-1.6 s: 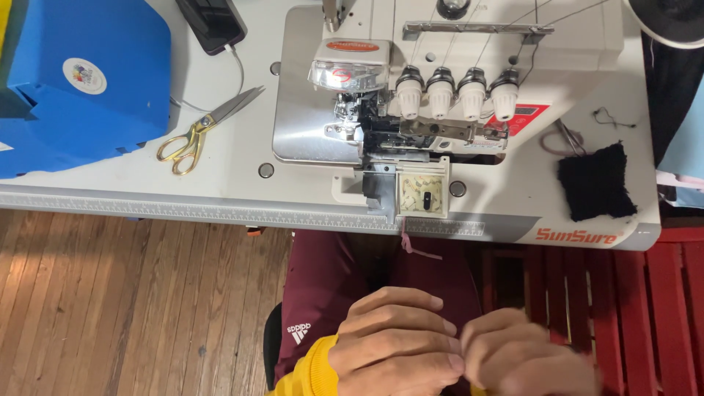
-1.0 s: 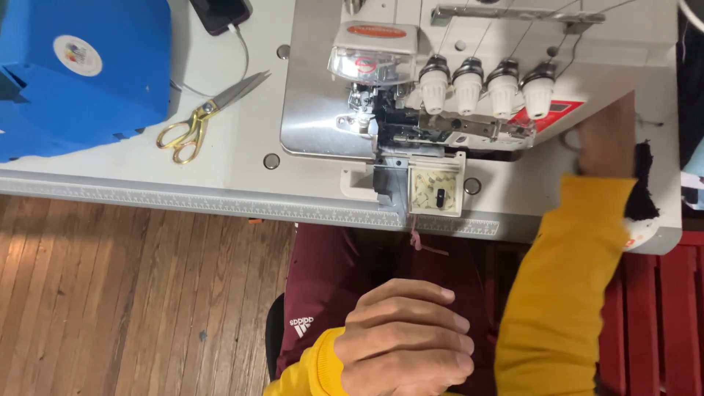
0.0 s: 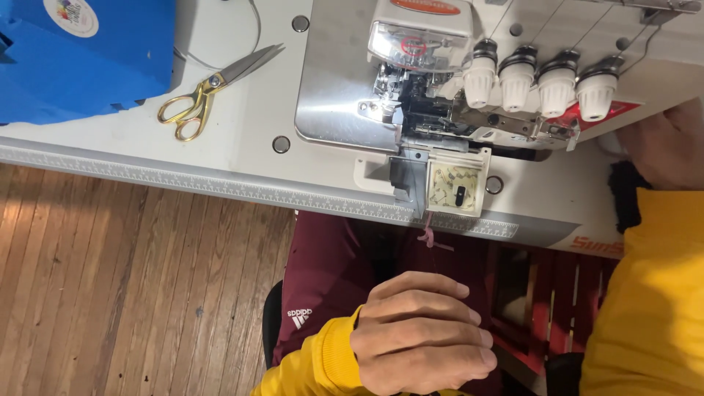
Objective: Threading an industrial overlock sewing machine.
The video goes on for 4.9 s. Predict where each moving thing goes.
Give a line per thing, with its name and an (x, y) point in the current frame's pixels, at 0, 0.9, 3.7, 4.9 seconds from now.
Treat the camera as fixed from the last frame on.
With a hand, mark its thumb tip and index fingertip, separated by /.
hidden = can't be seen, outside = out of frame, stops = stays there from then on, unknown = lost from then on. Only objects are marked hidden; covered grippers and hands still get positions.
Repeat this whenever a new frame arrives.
metal tweezers with pink ribbon: (630, 141) (630, 141) hidden (472, 259)
left hand: (485, 368)/(491, 353) (484, 380)/(493, 358) (430, 252)/(443, 251) (448, 253)/(455, 252)
right hand: (657, 77)/(644, 55) (603, 113)/(607, 73) unknown

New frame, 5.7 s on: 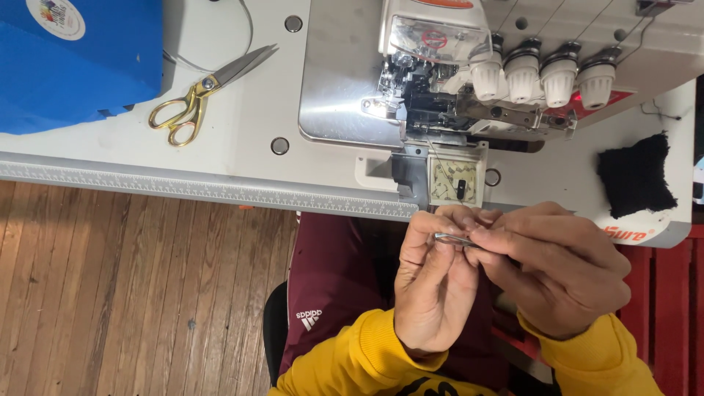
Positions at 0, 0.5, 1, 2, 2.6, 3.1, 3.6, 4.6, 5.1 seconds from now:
metal tweezers with pink ribbon: (466, 242) (470, 245) (473, 244) (481, 231) (475, 163) (438, 139) (441, 142) (431, 122) (428, 119)
left hand: (441, 241)/(451, 235) (443, 240)/(453, 238) (444, 240)/(453, 237) (459, 242)/(447, 189) (398, 222)/(383, 196) (468, 221)/(425, 145) (470, 214)/(425, 140) (470, 218)/(421, 144) (466, 216)/(420, 144)
right hand: (477, 249)/(495, 232) (475, 251)/(495, 231) (477, 249)/(497, 231) (487, 239)/(508, 222) (458, 152)/(471, 145) (439, 141)/(444, 129) (439, 138)/(444, 122) stops

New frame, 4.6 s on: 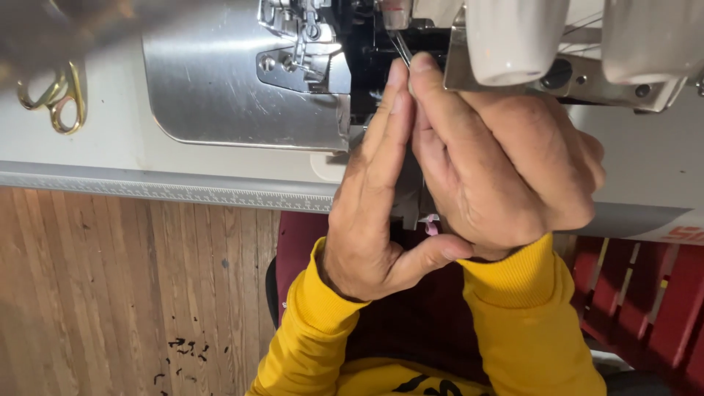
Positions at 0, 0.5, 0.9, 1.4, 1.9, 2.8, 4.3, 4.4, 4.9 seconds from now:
metal tweezers with pink ribbon: (407, 59) (400, 55) (398, 59) (395, 57) (396, 56) (392, 54) (394, 61) (394, 59) (397, 67)
left hand: (473, 250)/(390, 108) (466, 245)/(385, 110) (466, 246)/(382, 110) (468, 245)/(377, 109) stops
right hand: (430, 82)/(431, 62) (429, 82)/(424, 61) (413, 73)/(418, 62) (412, 74)/(416, 63) (409, 74)/(415, 58) (410, 70)/(413, 57) (411, 79)/(415, 64) stops

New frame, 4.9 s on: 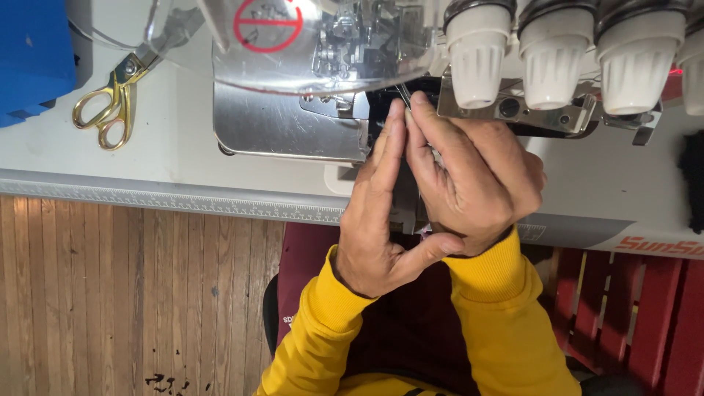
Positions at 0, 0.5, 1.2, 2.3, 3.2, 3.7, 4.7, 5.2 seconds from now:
metal tweezers with pink ribbon: (407, 100) (407, 102) (396, 105) (405, 103) (405, 130) (404, 131) (404, 136) (406, 139)
left hand: (465, 246)/(388, 131) (465, 247)/(386, 133) (459, 251)/(378, 137) (465, 250)/(384, 137) (462, 252)/(377, 137) (417, 251)/(390, 192) (401, 303)/(386, 239) (405, 304)/(387, 240)
right hand: (416, 109)/(422, 97) (418, 111)/(421, 98) (409, 113)/(414, 97) (420, 111)/(422, 103) (409, 130)/(414, 107) (403, 118)/(408, 111) (401, 113)/(410, 115) (406, 113)/(411, 121)

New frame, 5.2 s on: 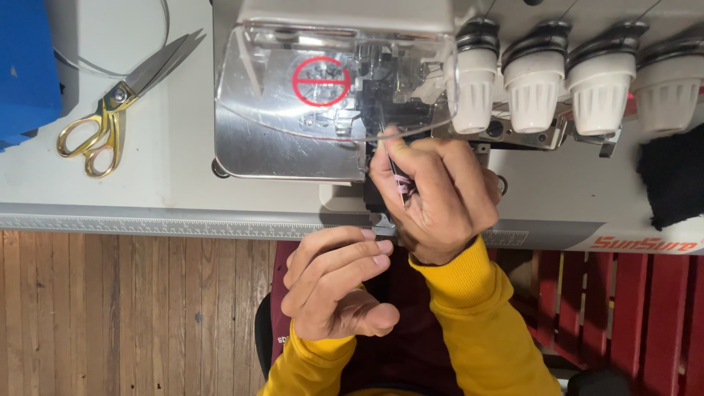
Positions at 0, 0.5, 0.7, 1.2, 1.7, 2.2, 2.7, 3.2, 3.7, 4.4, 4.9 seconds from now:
metal tweezers with pink ribbon: (391, 156) (390, 156) (390, 156) (395, 162) (443, 174) (429, 178) (400, 182) (398, 175) (398, 175) (400, 171) (430, 170)
left hand: (400, 313)/(378, 252) (406, 292)/(376, 254) (408, 296)/(379, 254) (405, 302)/(375, 256) (412, 280)/(381, 243) (400, 283)/(371, 236) (306, 259)/(296, 208) (298, 253)/(292, 210) (300, 257)/(292, 210) (316, 245)/(297, 209) (403, 166)/(396, 137)
right hand: (389, 132)/(394, 140) (390, 140)/(395, 135) (391, 139)/(394, 134) (390, 135)/(395, 137) (425, 163)/(445, 152) (443, 183)/(424, 173) (416, 171)/(391, 167) (408, 154)/(392, 157) (405, 154)/(391, 153) (408, 161)/(391, 158) (442, 186)/(424, 175)

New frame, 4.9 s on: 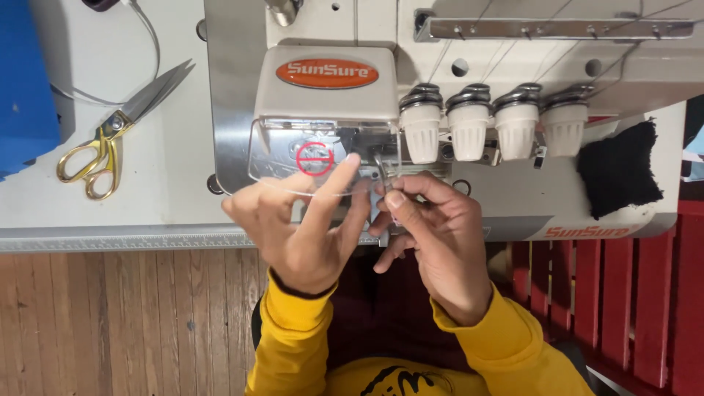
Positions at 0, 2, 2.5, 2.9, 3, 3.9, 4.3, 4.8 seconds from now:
metal tweezers with pink ribbon: (386, 187) hidden hidden hidden hidden hidden hidden (456, 310)
left hand: (362, 187)/(352, 167) outside (467, 375)/(462, 379) (461, 361)/(452, 359) (446, 347)/(435, 339) (417, 280)/(412, 273) (415, 282)/(411, 274) (404, 281)/(401, 272)

